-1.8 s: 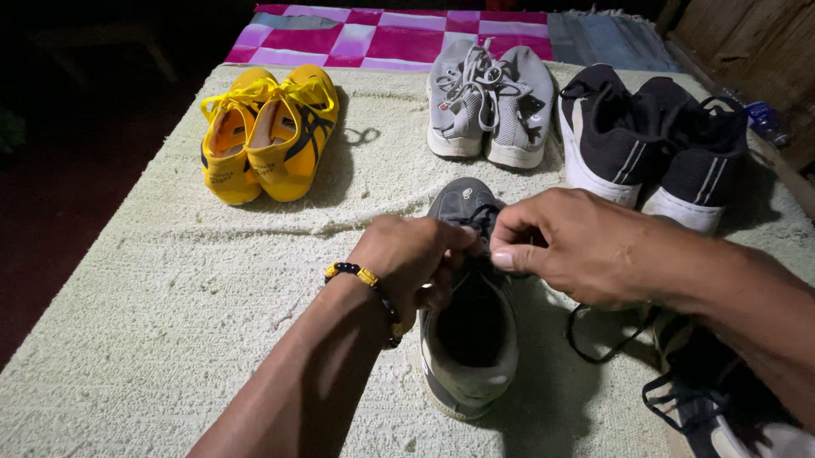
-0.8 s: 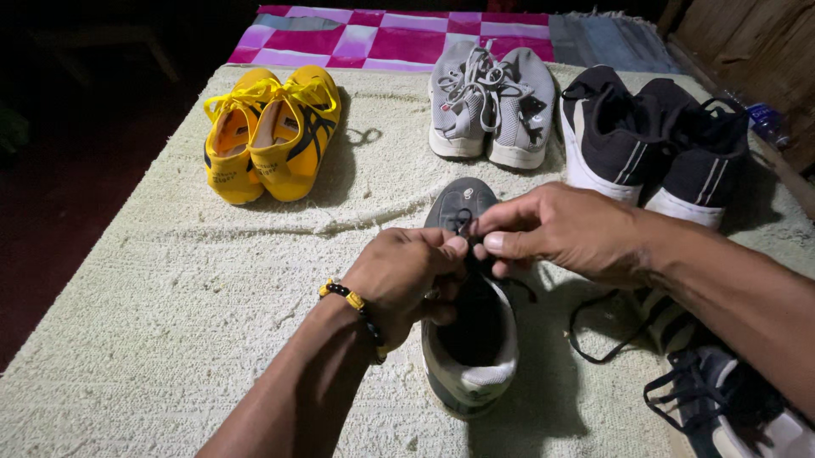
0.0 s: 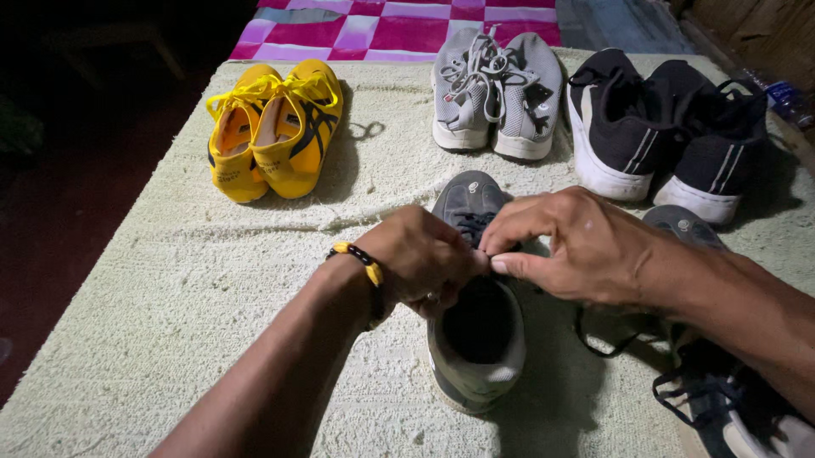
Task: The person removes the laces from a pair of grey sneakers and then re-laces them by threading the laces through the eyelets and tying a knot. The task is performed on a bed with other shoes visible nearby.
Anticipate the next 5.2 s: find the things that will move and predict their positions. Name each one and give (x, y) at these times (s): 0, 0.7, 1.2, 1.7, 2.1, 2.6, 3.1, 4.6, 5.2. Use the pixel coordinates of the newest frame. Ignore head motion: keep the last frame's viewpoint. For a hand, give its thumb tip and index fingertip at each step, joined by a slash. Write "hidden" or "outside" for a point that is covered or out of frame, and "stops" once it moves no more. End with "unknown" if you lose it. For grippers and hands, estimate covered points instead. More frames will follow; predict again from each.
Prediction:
left hand: (475, 262)/(468, 278) (475, 249)/(480, 259) (479, 237)/(477, 246) (476, 239)/(475, 247) (478, 230)/(474, 242) (487, 241)/(484, 251) (480, 243)/(480, 259) (440, 282)/(443, 292) (500, 329)/(526, 329)
right hand: (495, 267)/(489, 263) (502, 250)/(482, 243) (496, 240)/(491, 228) (495, 234)/(502, 236) (507, 297)/(510, 311) (490, 232)/(498, 251) (507, 234)/(505, 252) (515, 224)/(521, 240) (492, 271)/(521, 294)

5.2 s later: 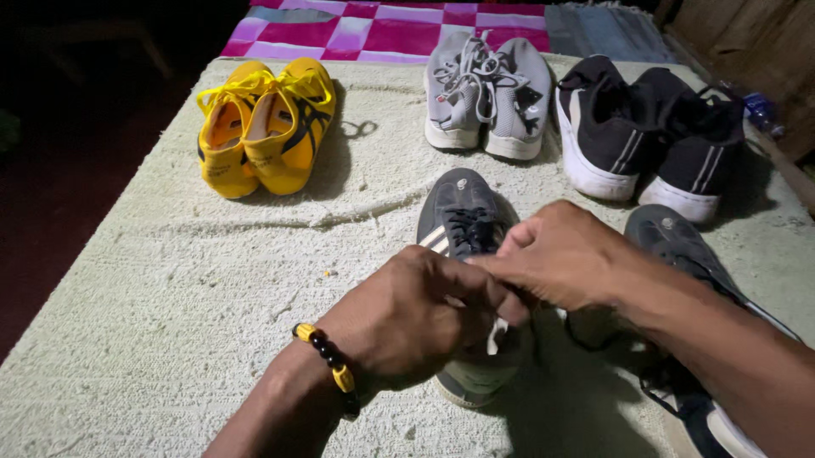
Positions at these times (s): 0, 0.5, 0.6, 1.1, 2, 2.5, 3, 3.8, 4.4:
black shoelace: (475, 239) (494, 253) (490, 248) (478, 247) (480, 247) (477, 246) stops
left hand: (497, 320)/(522, 320) (463, 250)/(482, 240) (468, 244)/(472, 238) (376, 182)/(385, 192) (446, 237)/(443, 232) (435, 225)/(431, 213) (434, 227)/(429, 251) (427, 219)/(421, 244) (414, 237)/(393, 224)
right hand: (488, 266)/(516, 289) (518, 251)/(522, 266) (527, 243)/(529, 265) (546, 211)/(528, 211) (561, 212)/(539, 209) (555, 219)/(536, 212) (552, 218)/(533, 209) (559, 231)/(537, 223) (563, 235)/(573, 234)

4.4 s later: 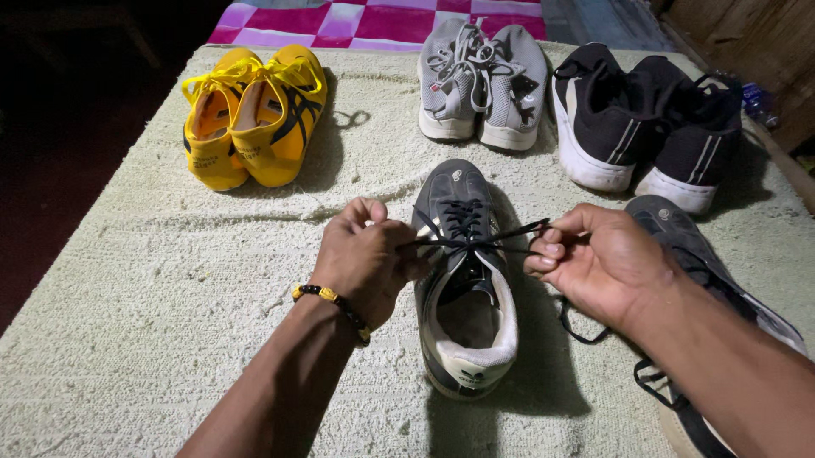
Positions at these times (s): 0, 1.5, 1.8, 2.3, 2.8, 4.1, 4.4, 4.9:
dark grey sneaker with white stripes: (463, 280) (355, 265) (374, 258) stops
dark grey sneaker with white stripes: (716, 286) (716, 286) (716, 286) (717, 332) (625, 263) (525, 283) stops
black shoelace: (466, 242) (359, 228) stops
black shoelace: (637, 363) (637, 363) (637, 363) (672, 321) (561, 276) (501, 174) (548, 185) (485, 210)
left hand: (406, 230)/(385, 217) (330, 274)/(324, 268) (338, 265)/(322, 239) (651, 342)/(591, 270) (519, 247)/(513, 264) (353, 115)/(370, 149) (395, 190)/(397, 162) (480, 125)/(485, 144)
right hand: (557, 227)/(568, 225) (410, 276)/(413, 248) (668, 290)/(682, 237) (745, 329)/(741, 295) (671, 255)/(674, 218) (622, 132)/(624, 154) (618, 124)/(587, 148) (625, 109)/(597, 140)

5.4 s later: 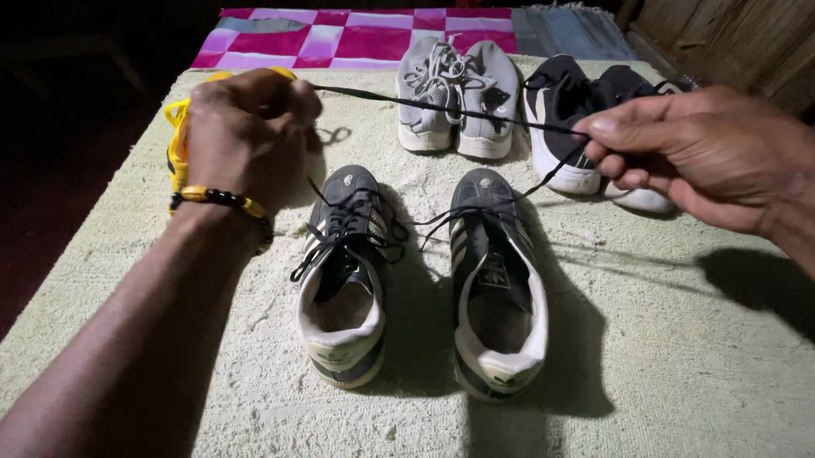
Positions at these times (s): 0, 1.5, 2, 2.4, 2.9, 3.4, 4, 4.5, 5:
black shoelace: (452, 112) (475, 166) (527, 160) (507, 205) (481, 168) (477, 216) (515, 234) (499, 201) (477, 191)
left hand: (304, 94)/(323, 110) (399, 167)/(399, 169) (510, 164)/(510, 180) (448, 160)/(456, 177) (419, 151)/(439, 161) (454, 153)/(453, 160) (466, 169)/(479, 197) (460, 132)/(478, 147) (467, 169)/(463, 190)
right hand: (609, 130)/(592, 144) (587, 169)/(570, 158) (560, 140)/(553, 147) (563, 175)/(565, 186) (542, 185)/(556, 194) (521, 197)/(541, 202) (532, 190)/(529, 187) (501, 127)/(513, 146) (513, 184)/(499, 167)

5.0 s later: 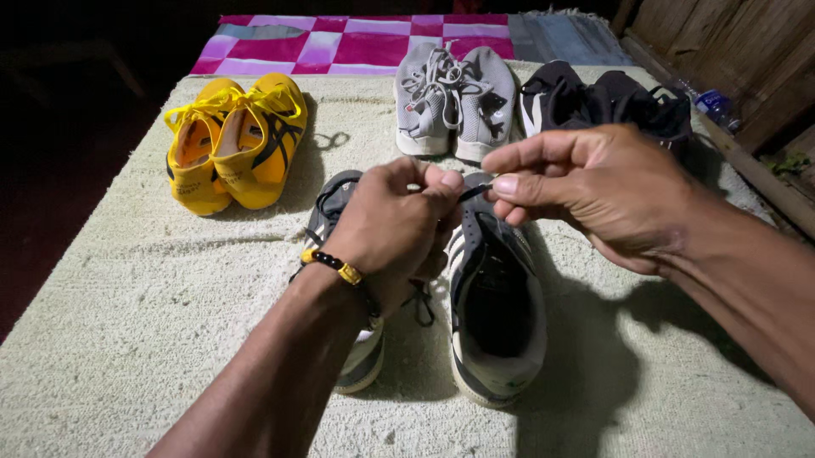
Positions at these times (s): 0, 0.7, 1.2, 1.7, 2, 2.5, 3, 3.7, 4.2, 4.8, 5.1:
dark grey sneaker with white stripes: (495, 290) (495, 290) (494, 288) (495, 289) (500, 290) (499, 291) (504, 291) stops
black shoelace: (471, 192) (481, 225) (466, 229) (434, 304) (498, 223) (405, 264) (405, 269) (405, 268) (404, 271) (409, 263) (406, 270)
left hand: (462, 170)/(458, 191) (488, 237)/(477, 240) (462, 219)/(453, 226) (492, 191)/(484, 188) (493, 218)/(485, 216) (489, 222)/(465, 217) (493, 229)/(486, 219) (500, 233)/(484, 223) (493, 229)/(488, 225) (500, 219)/(489, 222) (474, 215)/(486, 223)
right hand: (508, 185)/(494, 168) (497, 232)/(497, 219) (490, 235)/(517, 222) (511, 217)/(523, 223) (518, 220)/(520, 229) (521, 217)/(522, 227) (518, 234)/(523, 233) (520, 235)/(526, 236) (522, 232)/(521, 228) (507, 213)/(509, 220) (502, 211)/(516, 228)

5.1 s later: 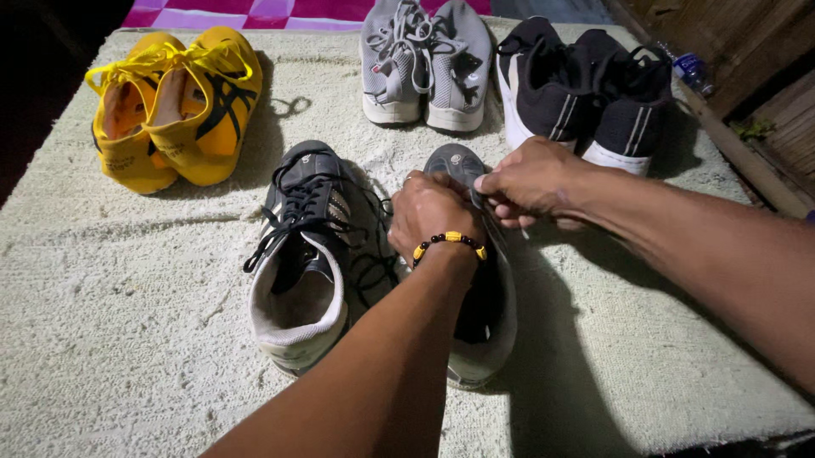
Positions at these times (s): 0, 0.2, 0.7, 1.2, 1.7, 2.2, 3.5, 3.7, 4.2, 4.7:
black shoelace: (376, 248) (375, 249) (487, 182) (449, 190) (432, 188) (482, 177) (424, 194) (431, 197) (471, 161) (533, 216)
left hand: (446, 188)/(459, 197) (454, 196)/(453, 196) (398, 148)/(400, 147) (335, 120)/(348, 100) (394, 167)/(411, 147) (384, 170)/(397, 148) (293, 32)/(289, 33) (365, 74)/(368, 67) (485, 101)/(485, 85) (488, 240)/(432, 218)
right hand: (476, 183)/(491, 201) (479, 181)/(494, 204) (585, 144)/(584, 143) (730, 120)/(715, 117) (474, 198)/(493, 199) (686, 37)/(672, 52) (707, 170)/(715, 167) (566, 213)/(561, 226) (511, 88)/(501, 79) (591, 37)/(576, 45)

